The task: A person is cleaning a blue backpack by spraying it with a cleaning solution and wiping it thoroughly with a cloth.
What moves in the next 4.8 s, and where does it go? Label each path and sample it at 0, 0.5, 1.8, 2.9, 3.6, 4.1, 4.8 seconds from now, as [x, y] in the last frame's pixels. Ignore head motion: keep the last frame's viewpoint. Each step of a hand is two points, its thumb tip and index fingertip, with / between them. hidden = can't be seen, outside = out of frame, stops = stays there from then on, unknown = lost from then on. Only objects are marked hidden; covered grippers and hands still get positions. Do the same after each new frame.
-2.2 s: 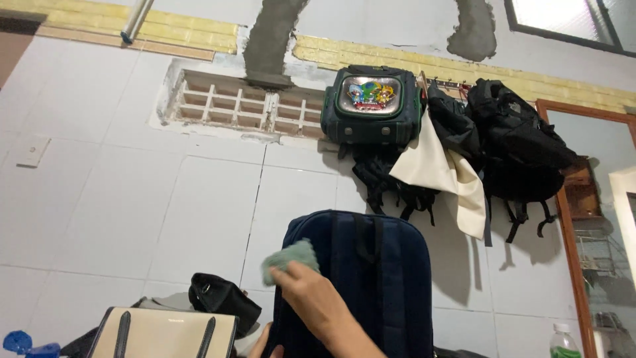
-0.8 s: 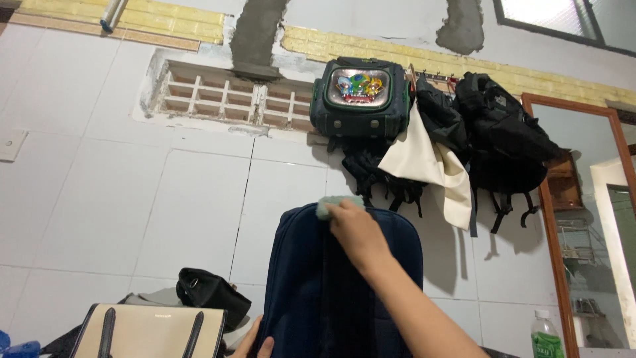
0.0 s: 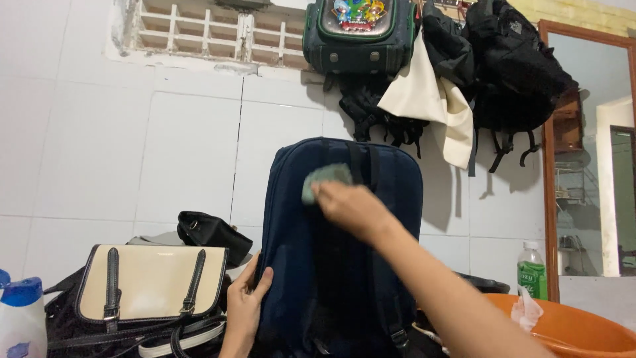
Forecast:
small green cleaning cloth: [326, 182] [344, 128] [360, 266] [381, 307] [423, 152] [406, 149] [411, 262]
right hand: [331, 199]/[313, 185] [350, 133]/[355, 143] [370, 279]/[360, 274] [389, 302]/[377, 296] [435, 145]/[428, 138] [411, 146]/[407, 141] [420, 253]/[427, 266]

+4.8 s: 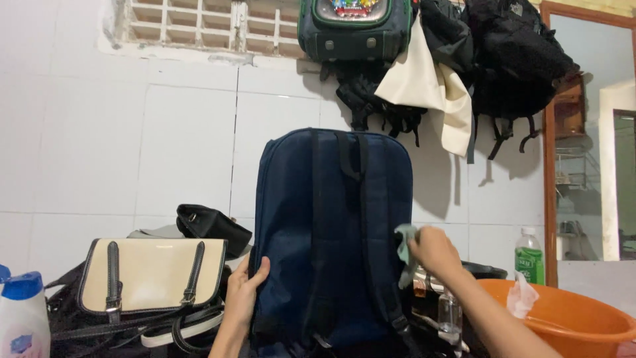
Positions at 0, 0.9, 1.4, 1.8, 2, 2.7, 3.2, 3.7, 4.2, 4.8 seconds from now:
small green cleaning cloth: [406, 251] [374, 286] [356, 218] [359, 199] [347, 235] [333, 321] [332, 335] [342, 288] [337, 316] [335, 326]
left hand: [267, 256]/[270, 245] [270, 258]/[273, 246] [272, 259]/[274, 246] [269, 258]/[272, 250] [267, 257]/[269, 247] [266, 258]/[268, 256] [267, 265]/[249, 254] [268, 265]/[265, 268] stops
right hand: [416, 242]/[423, 255] [378, 286]/[382, 294] [354, 202]/[351, 198] [338, 202]/[337, 205] [329, 243]/[330, 251] [333, 324]/[335, 329] [332, 332]/[331, 329] [334, 298]/[333, 292] [344, 329]/[332, 324] [341, 320]/[332, 312]

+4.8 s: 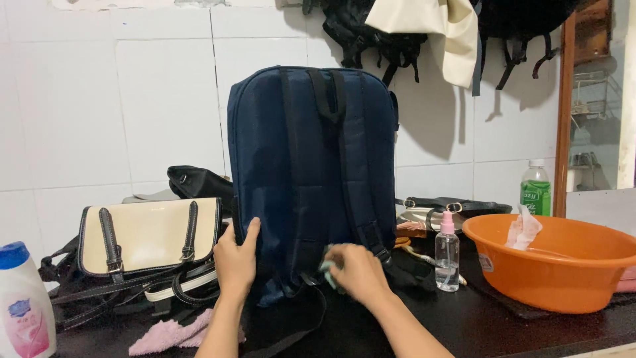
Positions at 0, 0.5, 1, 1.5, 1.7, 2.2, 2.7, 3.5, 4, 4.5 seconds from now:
small green cleaning cloth: [330, 272] [348, 251] [339, 263] [317, 283] [317, 283] [320, 279] [349, 260] [318, 280] [353, 263] [334, 273]
right hand: [335, 266]/[326, 259] [353, 252]/[356, 247] [351, 266]/[350, 264] [317, 286]/[316, 282] [317, 285]/[317, 283] [325, 289]/[315, 282] [362, 271]/[359, 260] [319, 292]/[310, 285] [360, 273]/[360, 266] [344, 278]/[347, 273]

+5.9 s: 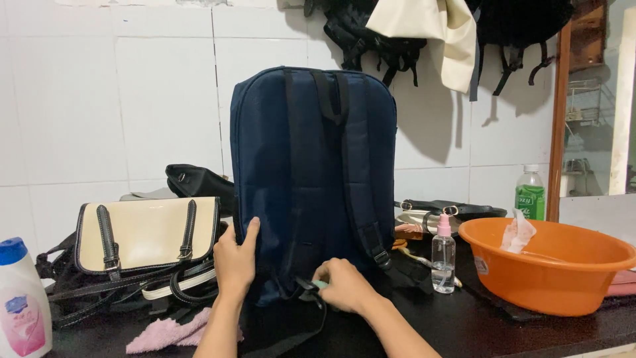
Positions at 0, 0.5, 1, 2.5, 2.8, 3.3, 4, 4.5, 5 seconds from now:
small green cleaning cloth: [321, 285] [331, 277] [333, 286] [347, 290] [354, 286] [355, 292] [373, 305] [386, 309] [411, 316]
left hand: [255, 219]/[257, 239] [256, 221]/[257, 239] [257, 220]/[258, 231] [249, 223]/[224, 198] [308, 252]/[332, 245] [331, 290]/[340, 274] [339, 275]/[322, 275] [323, 241]/[306, 248] [312, 238]/[296, 248]
right hand: [329, 291]/[315, 294] [342, 282]/[347, 275] [348, 288]/[349, 289] [358, 303]/[343, 300] [359, 298]/[357, 296] [364, 307]/[356, 305] [384, 321]/[372, 317] [401, 321]/[386, 317] [436, 325]/[412, 327]

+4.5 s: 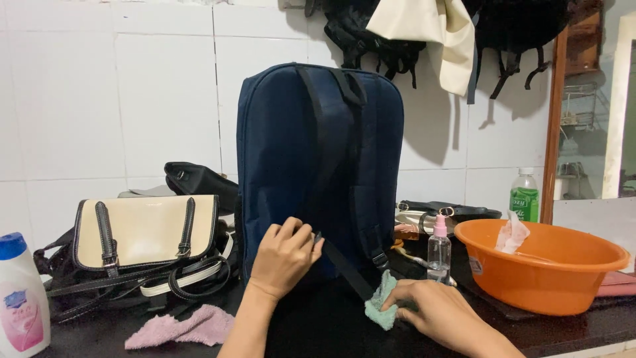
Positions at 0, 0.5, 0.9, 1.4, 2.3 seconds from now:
small green cleaning cloth: [383, 302] [407, 309] [437, 317] [424, 286] [327, 289]
left hand: [322, 236]/[306, 243] [312, 232]/[297, 242] [315, 240]/[299, 249] [319, 264]/[304, 264] [312, 280]/[305, 278]
right hand: [397, 313]/[383, 310] [431, 317]/[408, 320] [460, 333]/[433, 331] [426, 292]/[419, 290] [330, 295]/[345, 289]

